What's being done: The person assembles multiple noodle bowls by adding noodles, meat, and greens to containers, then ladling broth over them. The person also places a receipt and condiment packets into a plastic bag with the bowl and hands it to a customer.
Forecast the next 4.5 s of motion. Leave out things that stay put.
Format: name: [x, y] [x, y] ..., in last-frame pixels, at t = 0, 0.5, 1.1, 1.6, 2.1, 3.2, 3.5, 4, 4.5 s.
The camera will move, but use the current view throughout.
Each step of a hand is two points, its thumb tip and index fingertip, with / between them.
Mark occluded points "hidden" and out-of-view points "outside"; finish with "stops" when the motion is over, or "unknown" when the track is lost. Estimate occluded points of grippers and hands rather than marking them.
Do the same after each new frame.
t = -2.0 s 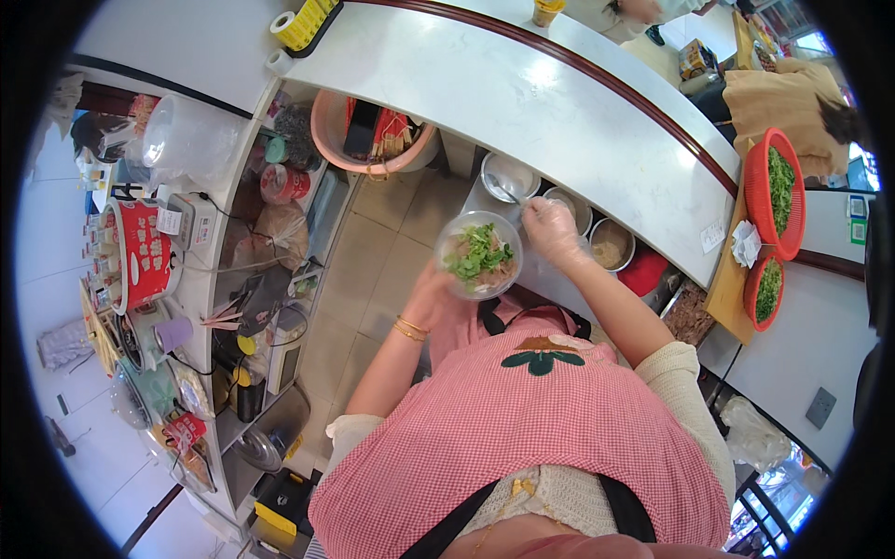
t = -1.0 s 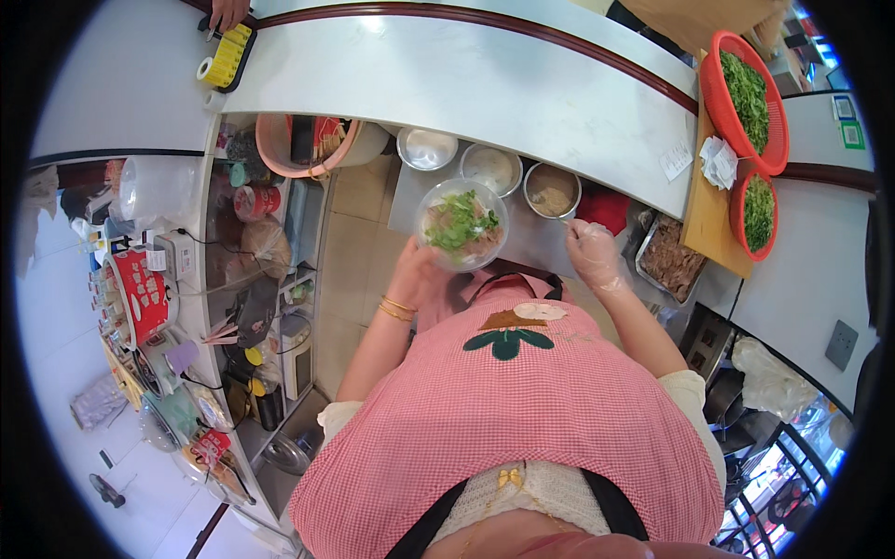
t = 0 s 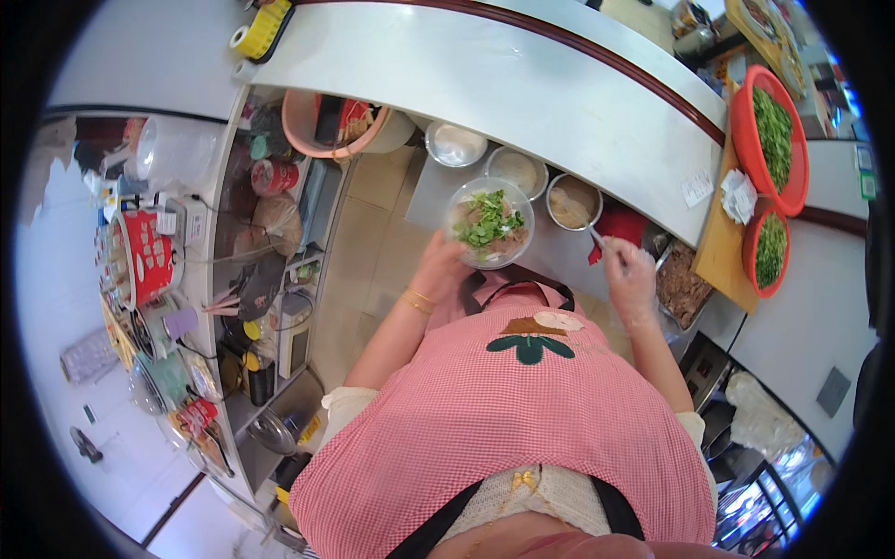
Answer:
clear plastic noodle bowl: [489, 222] [444, 228] [457, 206] [420, 206] [385, 164] [518, 246] [541, 281] [571, 291] [589, 344]
metal seasoning spoon: [590, 229] [474, 158] [562, 185] hidden hidden [531, 167] [531, 167] [531, 167] hidden
printed paper receipt: [166, 222] [166, 222] [166, 222] [166, 222] [180, 221] [168, 216] [172, 198] [168, 203] [579, 329]
left hand: [465, 245]/[466, 218] [424, 254]/[415, 231] [437, 232]/[428, 218] [370, 230]/[390, 199] [194, 219]/[190, 227] [181, 227]/[178, 229] [187, 201]/[189, 204] [176, 200]/[174, 202] [552, 277]/[573, 189]
right hand: [607, 248]/[605, 245] [488, 171]/[490, 172] [568, 210]/[565, 196] [457, 195]/[446, 178] [409, 167]/[407, 151] [543, 282]/[555, 246] [564, 319]/[583, 284] [588, 337]/[603, 301] [600, 386]/[604, 356]

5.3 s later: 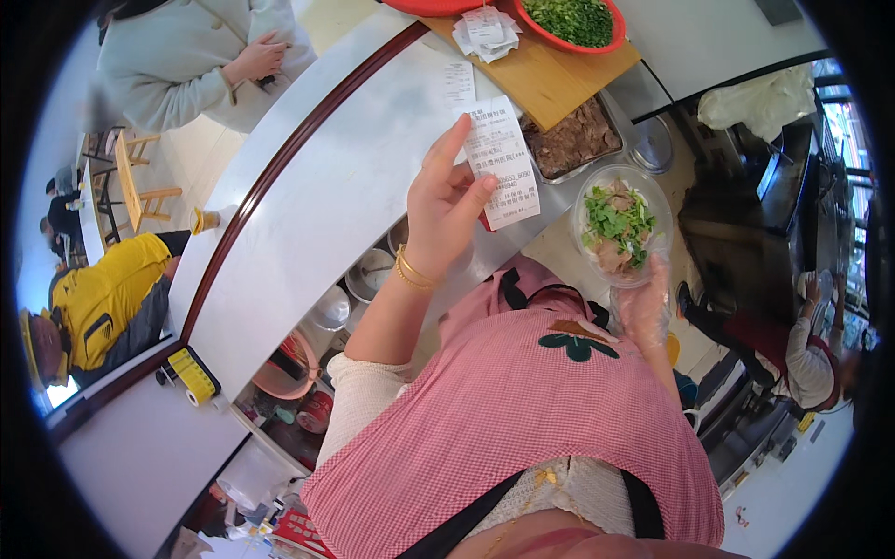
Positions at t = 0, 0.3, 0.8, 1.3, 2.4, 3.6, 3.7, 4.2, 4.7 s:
clear plastic noodle bowl: [622, 224] [639, 237] [698, 247] [773, 271] [815, 252] [815, 258] [813, 255] [812, 211] [794, 189]
printed paper receipt: [501, 162] [490, 123] [522, 116] hidden hidden hidden hidden hidden hidden
left hand: [489, 177]/[462, 116] [452, 144]/[434, 105] [619, 145]/[611, 118] [773, 261]/[768, 245] [821, 240]/[812, 233] [820, 245]/[811, 236] [819, 241]/[809, 233] [817, 202]/[807, 192] [796, 188]/[789, 178]
right hand: [658, 252]/[638, 231] [667, 264]/[654, 244] [716, 281]/[715, 263] [789, 304]/[799, 303] [824, 289]/[823, 291] [825, 279]/[824, 281] [820, 285]/[818, 289] [798, 272]/[794, 273] [841, 216]/[839, 217]

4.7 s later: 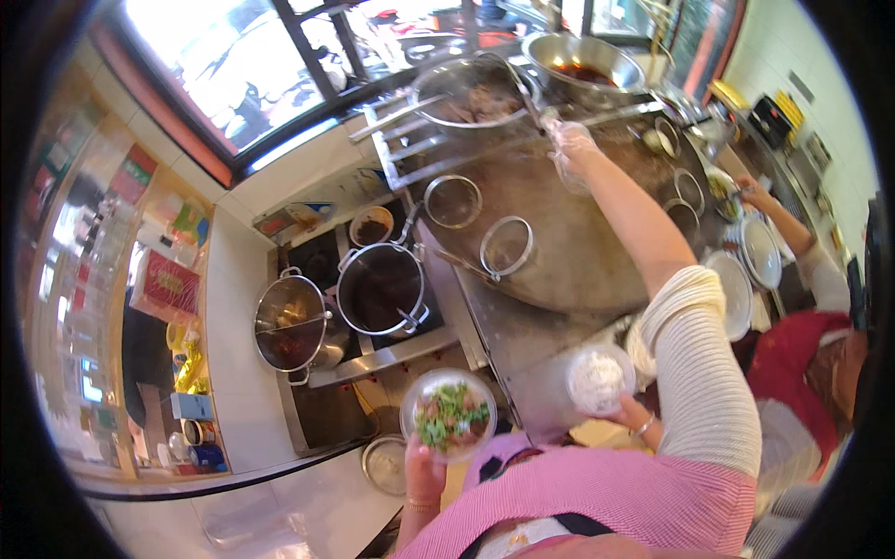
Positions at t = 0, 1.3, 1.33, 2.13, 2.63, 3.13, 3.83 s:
clear plastic noodle bowl: [449, 415] [516, 354] [519, 346] [526, 285] stops
long metal ladle: [531, 101] [637, 182] [651, 189] [657, 265] [659, 280] [616, 309] [597, 285]
left hand: [436, 447]/[430, 420] [477, 385]/[484, 363] [485, 375]/[493, 352] [510, 310]/[508, 305] [518, 309]/[514, 305] [508, 300]/[505, 301] [506, 305]/[507, 302]
right hand: [549, 117]/[551, 119] [657, 222]/[645, 212] [670, 242]/[661, 229] [665, 301]/[668, 294] [692, 331]/[683, 314] [675, 371]/[653, 347] [651, 381]/[647, 347]

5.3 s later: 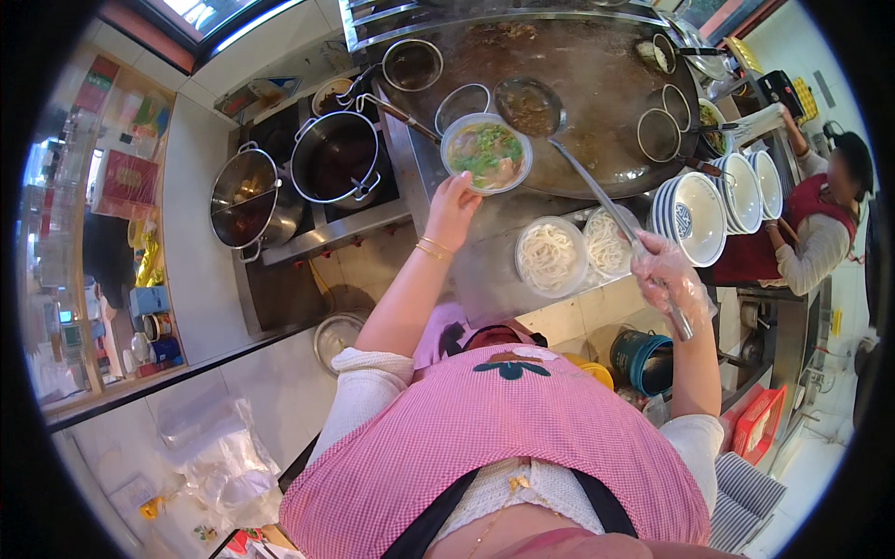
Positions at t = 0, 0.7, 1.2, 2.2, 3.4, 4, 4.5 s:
clear plastic noodle bowl: [487, 154] [488, 156] [468, 179] [349, 407] [318, 552] [304, 531] outside
long metal ladle: [582, 175] [563, 180] [584, 149] hidden hidden hidden hidden
left hand: [462, 176]/[469, 176] [464, 180]/[468, 176] [433, 211]/[438, 197] [370, 466]/[359, 451] outside outside outside
right hand: [641, 265]/[623, 237] [614, 272]/[599, 241] [612, 221]/[609, 185] [298, 322]/[294, 315] [301, 557]/[306, 556] [300, 538]/[302, 533] outside

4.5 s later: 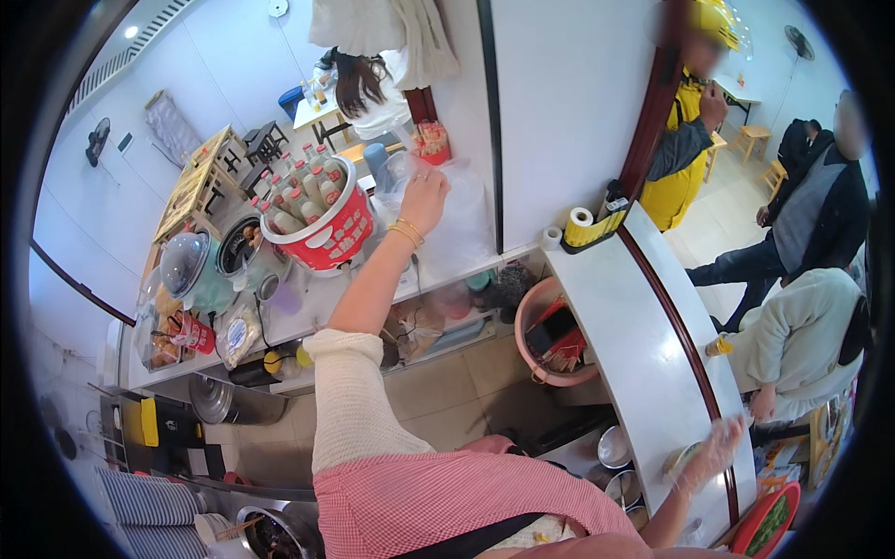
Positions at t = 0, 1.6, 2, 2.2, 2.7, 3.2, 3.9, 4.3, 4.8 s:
clear round plastic lid: hidden [684, 477] [687, 466] [692, 462] [700, 464] stops
clear plastic bag: hidden hidden hidden [373, 181] [650, 398] [706, 447] [690, 461] [654, 440] [657, 452]
right hand: [718, 427]/[729, 421] [702, 490]/[697, 495] [677, 463]/[713, 450] [668, 458]/[706, 445] [678, 441]/[669, 431] [744, 456]/[738, 456] [723, 471]/[724, 470] [635, 466]/[633, 476] [655, 471]/[666, 473]

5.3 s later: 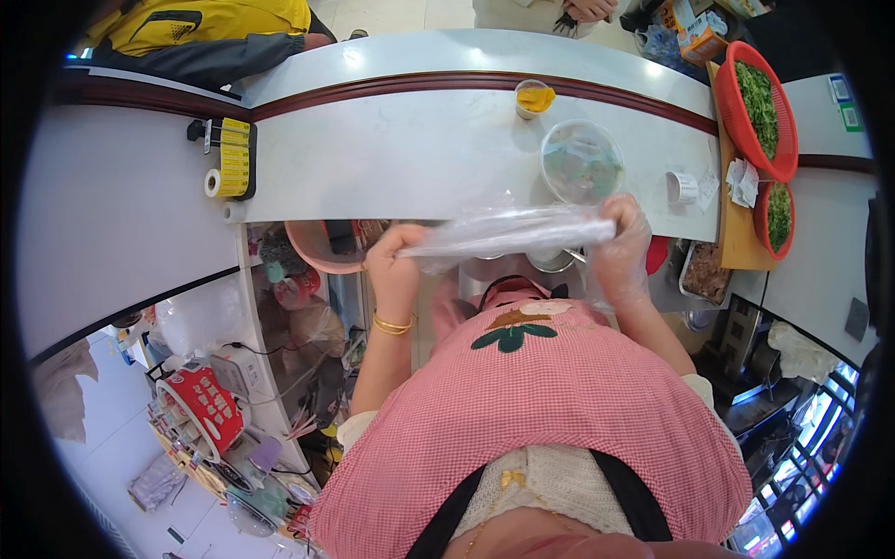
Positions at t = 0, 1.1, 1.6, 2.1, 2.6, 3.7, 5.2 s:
clear plastic noodle bowl: [582, 165] [588, 173] [521, 188] [450, 190] stops
clear round plastic lid: [582, 162] [587, 170] [516, 186] [445, 187] stops
clear plastic bag: [506, 233] [454, 181] [458, 185] [484, 197] [491, 188] [473, 197] [464, 179]
small cup with yellow condiment packet: [533, 99] [533, 99] [533, 99] [533, 99] [533, 98] [521, 183] [521, 189]
left hand: [414, 242]/[416, 237] [400, 196]/[396, 199] [438, 187]/[429, 189] [406, 202]/[399, 195] [400, 205]/[402, 195] [384, 183]/[392, 188] [520, 199]/[516, 168]
right hand: [585, 220]/[601, 225] [622, 183]/[619, 186] [574, 208]/[561, 203] [499, 205]/[507, 193] [528, 108]/[534, 66] [539, 185]/[539, 191] [525, 193]/[535, 174]

